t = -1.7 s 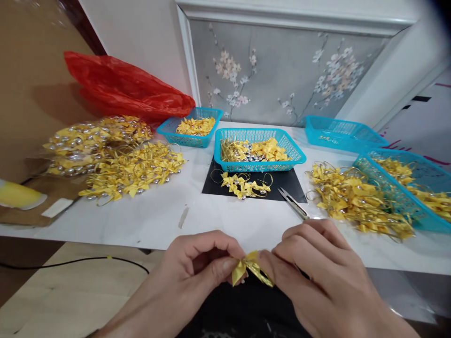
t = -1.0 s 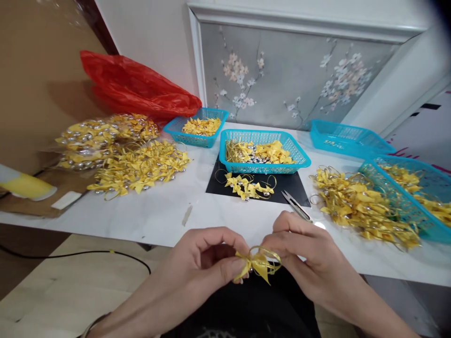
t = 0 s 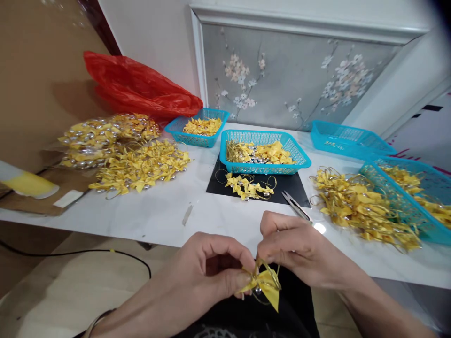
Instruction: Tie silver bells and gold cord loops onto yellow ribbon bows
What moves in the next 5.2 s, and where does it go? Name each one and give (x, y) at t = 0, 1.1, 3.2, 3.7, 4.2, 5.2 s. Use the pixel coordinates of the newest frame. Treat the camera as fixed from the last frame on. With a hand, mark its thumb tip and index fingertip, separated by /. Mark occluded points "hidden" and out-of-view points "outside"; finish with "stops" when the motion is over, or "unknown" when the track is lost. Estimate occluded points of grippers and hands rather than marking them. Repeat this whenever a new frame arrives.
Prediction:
yellow ribbon bow with silver bell and gold loop: (262, 282) (267, 291) (241, 223) (230, 227) (246, 232) (249, 242)
left hand: (258, 275)/(257, 281) (266, 291)/(262, 289) (239, 224)/(233, 229) (221, 228)/(218, 234) (235, 224)/(240, 233) (253, 225)/(242, 255)
right hand: (261, 255)/(256, 271) (272, 267)/(261, 288) (269, 298)/(258, 275) unknown

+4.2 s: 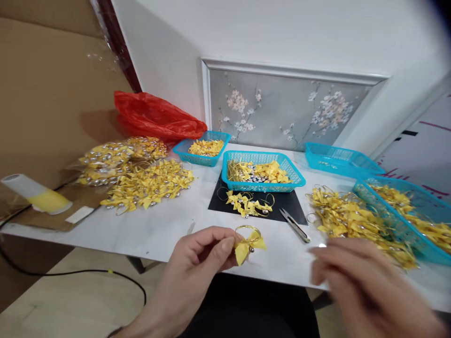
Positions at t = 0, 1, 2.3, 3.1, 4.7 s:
yellow ribbon bow with silver bell and gold loop: (249, 244) (252, 254) (249, 246) (242, 240) (261, 228)
left hand: (239, 237)/(243, 246) (254, 238)/(245, 265) (242, 247)/(246, 247) (243, 244)/(237, 235) unknown
right hand: (307, 275)/(297, 258) (254, 240)/(258, 259) (266, 255)/(261, 247) (249, 257)/(246, 256) (269, 230)/(266, 242)

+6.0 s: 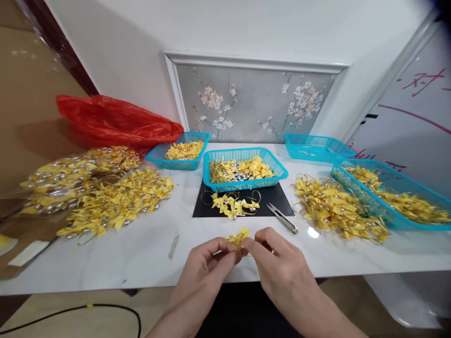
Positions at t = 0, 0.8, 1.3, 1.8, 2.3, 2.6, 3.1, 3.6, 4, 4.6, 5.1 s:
yellow ribbon bow with silver bell and gold loop: (239, 239) (243, 245) (245, 252) (248, 251) (249, 243) (247, 253) (246, 268) (249, 272) (248, 273) (249, 269) (258, 271)
sewing needle with thread: hidden hidden hidden hidden hidden hidden hidden (280, 224) (282, 237) (284, 257) (286, 274)
left hand: (245, 247)/(244, 256) (245, 254)/(245, 262) (247, 258)/(242, 267) (250, 259)/(249, 268) (248, 261)/(254, 268) (248, 264)/(249, 272) (246, 270)/(248, 274) (246, 281)/(247, 283) (240, 284)/(244, 285) (249, 281)/(246, 283) (253, 278)/(255, 287)
right hand: (258, 246)/(241, 245) (258, 248)/(246, 255) (256, 257)/(254, 267) (260, 258)/(249, 271) (257, 257)/(246, 266) (259, 245)/(254, 260) (255, 249)/(248, 261) (283, 211)/(285, 224) (342, 202)/(343, 207) unknown

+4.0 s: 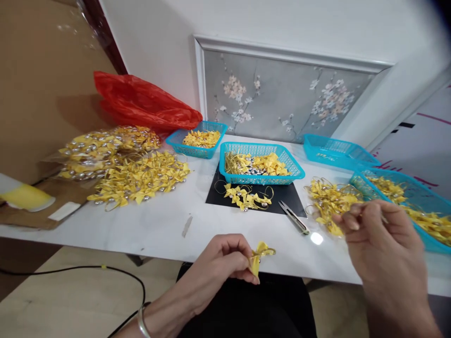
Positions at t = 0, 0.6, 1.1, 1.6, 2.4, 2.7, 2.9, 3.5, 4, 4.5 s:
yellow ribbon bow with silver bell and gold loop: (259, 257) (261, 254) (270, 257) (258, 255) (258, 255) (256, 254) (253, 250) (253, 240) (248, 240) (243, 243)
sewing needle with thread: (298, 230) (298, 248) (298, 265) hidden hidden hidden hidden hidden hidden hidden
left hand: (251, 266)/(254, 267) (260, 264)/(257, 266) (265, 262)/(266, 270) (248, 261)/(251, 270) (257, 252)/(253, 262) (253, 247)/(247, 260) (252, 242)/(245, 260) (254, 239)/(247, 241) (243, 233)/(238, 249) (237, 231)/(235, 248)

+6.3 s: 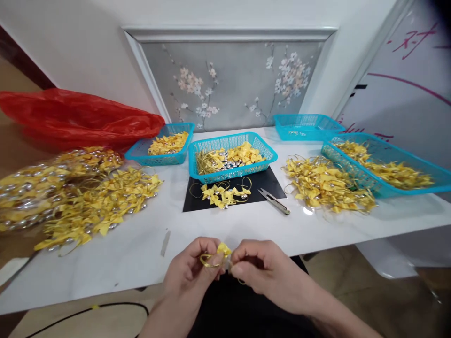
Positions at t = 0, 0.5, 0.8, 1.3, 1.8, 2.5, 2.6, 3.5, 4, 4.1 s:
yellow ribbon bow with silver bell and gold loop: (220, 253) (225, 257) (228, 260) (233, 264) (235, 281) (230, 271) (230, 272) (224, 274) stops
right hand: (229, 268)/(236, 279) (250, 244)/(246, 260) (258, 249)/(253, 267) (243, 284)/(242, 256) (238, 258)/(241, 279) unknown

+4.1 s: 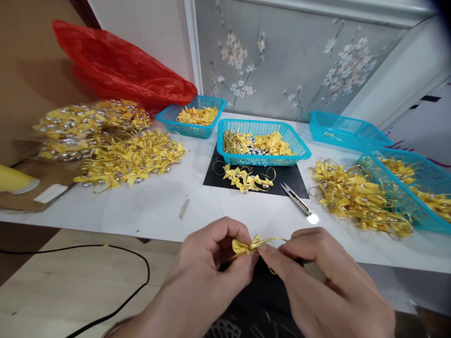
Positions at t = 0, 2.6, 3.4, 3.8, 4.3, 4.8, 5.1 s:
yellow ribbon bow with silver bell and gold loop: (249, 247) (249, 235) (242, 213) (247, 207) (250, 210) (246, 209) (245, 211)
metal thread snips: (297, 200) (297, 200) (297, 200) (291, 190) (261, 229) (256, 228) (256, 226)
sewing needle with thread: hidden (329, 241) hidden hidden (305, 207) stops
left hand: (254, 248)/(250, 252) (250, 229)/(250, 226) (240, 208)/(237, 214) (251, 207)/(244, 204) (245, 209)/(245, 213) (244, 215)/(236, 222) (241, 216)/(236, 223)
right hand: (283, 252)/(265, 256) (354, 222)/(337, 212) (296, 206)/(290, 203) (296, 195)/(292, 196) (276, 237)/(253, 234) (268, 235)/(250, 228) (267, 232)/(247, 227)

